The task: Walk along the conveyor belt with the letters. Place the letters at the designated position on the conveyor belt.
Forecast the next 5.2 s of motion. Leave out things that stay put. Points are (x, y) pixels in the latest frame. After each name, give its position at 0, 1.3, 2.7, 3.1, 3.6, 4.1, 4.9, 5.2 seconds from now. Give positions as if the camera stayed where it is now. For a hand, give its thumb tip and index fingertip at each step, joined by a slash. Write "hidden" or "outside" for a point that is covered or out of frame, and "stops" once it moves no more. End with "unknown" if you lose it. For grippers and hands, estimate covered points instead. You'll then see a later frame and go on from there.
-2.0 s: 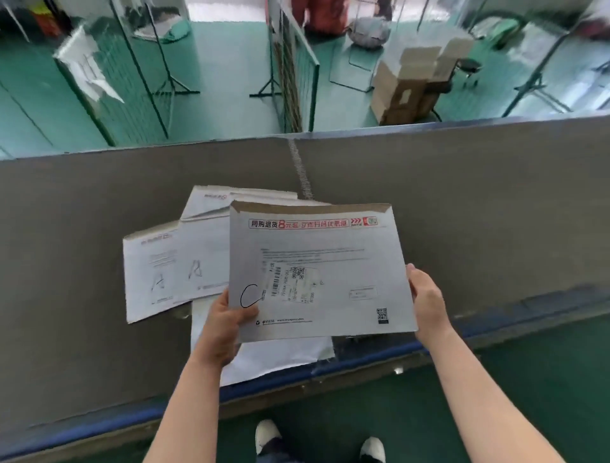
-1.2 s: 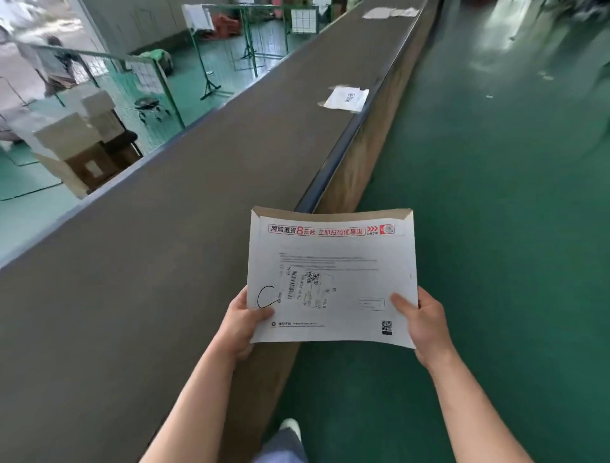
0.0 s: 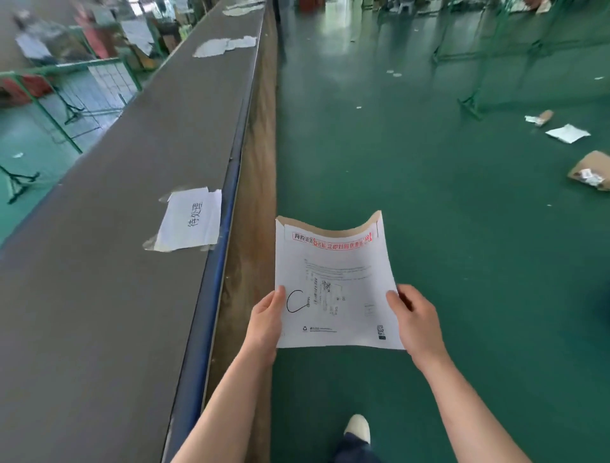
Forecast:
white envelope marked C: (335, 286) (330, 126) (302, 55) (284, 44) (254, 41) (241, 50) (226, 52) (224, 51)
left hand: (284, 287)/(298, 296) (318, 86)/(321, 98) (283, 40)/(285, 42) (269, 27)/(271, 28) (240, 22)/(243, 27) (237, 25)/(241, 29) (230, 26)/(227, 32) (230, 26)/(223, 28)
right hand: (388, 292)/(383, 298) (339, 91)/(339, 98) (314, 19)/(314, 20) (297, 15)/(296, 15) (267, 18)/(267, 19) (255, 21)/(253, 22) (238, 22)/(239, 25) (244, 20)/(245, 24)

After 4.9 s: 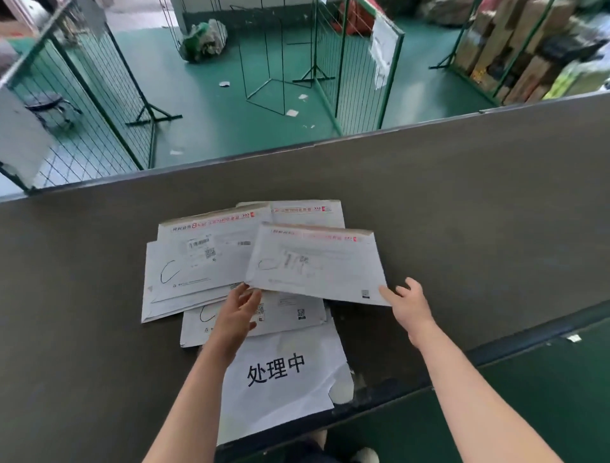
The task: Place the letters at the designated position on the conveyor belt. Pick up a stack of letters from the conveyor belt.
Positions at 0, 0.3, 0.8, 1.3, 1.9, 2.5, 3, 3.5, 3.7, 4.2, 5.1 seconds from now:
white envelope marked C: (317, 264) (328, 254) (328, 254) hidden hidden hidden hidden hidden hidden hidden hidden
left hand: (259, 291)/(251, 283) (314, 273)/(284, 254) outside outside outside outside outside outside outside outside outside
right hand: (380, 285)/(402, 280) (430, 296)/(445, 293) outside outside outside outside outside outside outside outside outside

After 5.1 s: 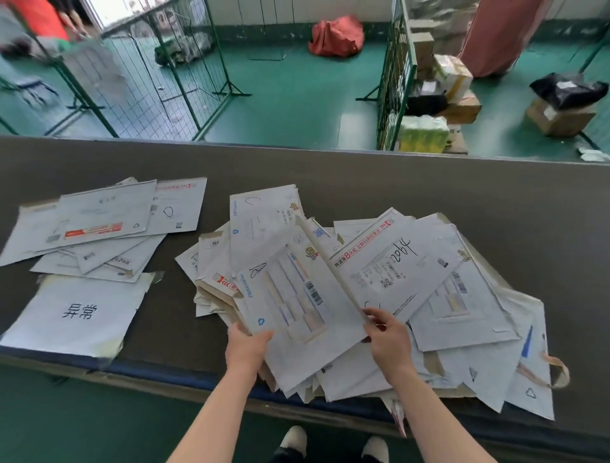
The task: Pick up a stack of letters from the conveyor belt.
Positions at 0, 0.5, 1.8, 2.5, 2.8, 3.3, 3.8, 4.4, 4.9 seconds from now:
EMS envelope marked A: (298, 304) (308, 327) (312, 352) (242, 322) (210, 317) (245, 330) (288, 363) (188, 441) outside
white envelope marked C 2064: (396, 264) (397, 264) (363, 314) (254, 310) (223, 308) (258, 324) (299, 356) (264, 442) outside
white envelope marked C with slanted label: hidden hidden (325, 269) (320, 276) (318, 279) (321, 277) (369, 269) (293, 395) outside
left hand: (275, 327)/(247, 321) (276, 336)/(276, 326) (300, 384)/(294, 373) (228, 342)/(227, 333) (193, 328)/(186, 319) (218, 329)/(214, 321) (259, 370)/(253, 365) (182, 439)/(202, 433) outside
right hand: (365, 322)/(359, 311) (407, 306)/(408, 294) (410, 327)/(414, 323) (308, 336)/(307, 317) (332, 296)/(364, 279) (333, 313)/(385, 306) (401, 293)/(403, 287) (313, 349)/(311, 336) (97, 462)/(151, 405)

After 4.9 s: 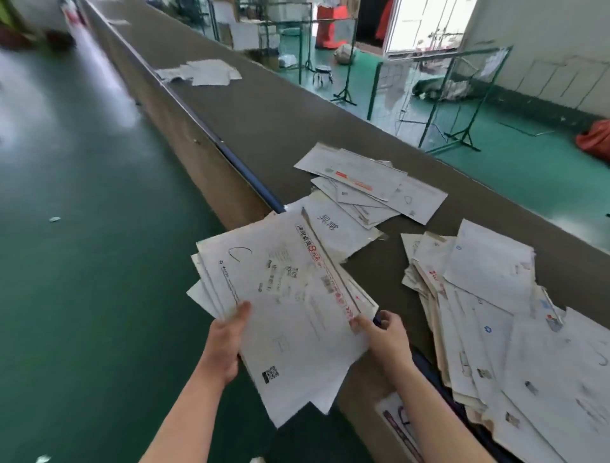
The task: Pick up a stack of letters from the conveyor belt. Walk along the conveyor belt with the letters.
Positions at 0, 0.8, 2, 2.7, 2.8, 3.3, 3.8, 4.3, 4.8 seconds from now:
EMS envelope marked A: (276, 329) (242, 237) (273, 168) (192, 139) (176, 133) (142, 103) (143, 73) (120, 60) (141, 50)
white envelope marked C 2064: (286, 325) (253, 222) (273, 161) (193, 132) (175, 127) (141, 96) (136, 71) (113, 60) (134, 51)
white envelope marked C with slanted label: (284, 296) (243, 220) (276, 152) (201, 117) (181, 114) (145, 82) (158, 60) (143, 53) (164, 40)
left hand: (249, 302)/(258, 297) (186, 231)/(199, 231) (246, 162)/(250, 164) (169, 142)/(174, 145) (153, 129)/(158, 141) (123, 96)/(127, 112) (128, 73)/(129, 72) (109, 62)/(109, 62) (123, 51)/(125, 52)
right hand: (355, 312)/(380, 310) (300, 225)/(303, 206) (309, 172)/(312, 170) (233, 126)/(234, 125) (214, 118)/(215, 117) (176, 84)/(177, 84) (180, 70)/(181, 70) (161, 60)/(161, 58) (176, 46)/(177, 46)

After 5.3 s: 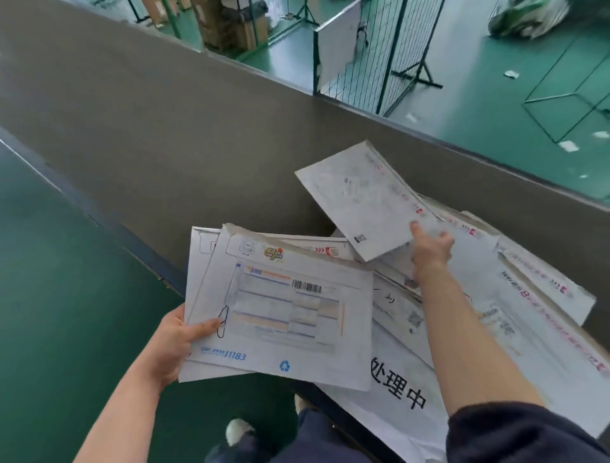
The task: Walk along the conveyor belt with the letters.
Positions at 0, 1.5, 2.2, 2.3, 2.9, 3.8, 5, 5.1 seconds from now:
EMS envelope marked A: (281, 307) outside outside outside outside outside outside outside
white envelope marked C 2064: (267, 298) outside outside outside outside outside outside outside
left hand: (220, 325)/(218, 310) outside outside outside outside outside outside outside
right hand: (409, 215)/(429, 230) outside outside outside outside outside outside outside

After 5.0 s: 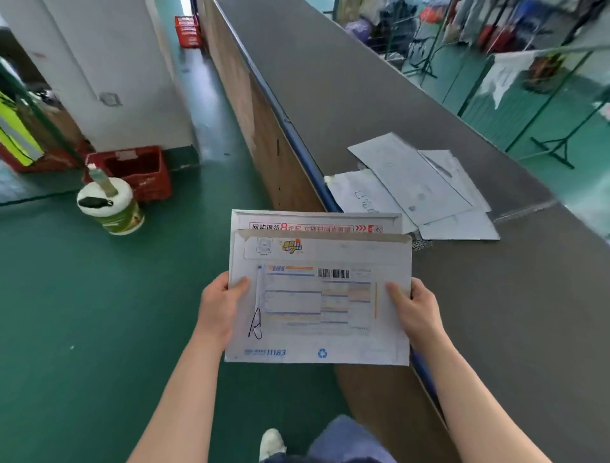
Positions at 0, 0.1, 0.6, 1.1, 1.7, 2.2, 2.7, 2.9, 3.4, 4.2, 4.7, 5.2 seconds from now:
EMS envelope marked A: (320, 299) (330, 281) (375, 228) (467, 190) (463, 218) (463, 218) hidden hidden hidden hidden hidden hidden
white envelope marked C 2064: (317, 280) (330, 255) (382, 187) (390, 168) (384, 209) (455, 384) outside outside hidden hidden hidden hidden
left hand: (247, 281)/(252, 280) (266, 253)/(270, 253) (343, 171)/(347, 170) (371, 154)/(375, 153) (384, 178)/(391, 185) (464, 317)/(477, 322) outside outside unknown
right hand: (388, 283)/(390, 284) (394, 264)/(397, 266) (420, 227)/(424, 233) (491, 183)/(489, 192) (482, 250)/(482, 262) outside outside outside unknown

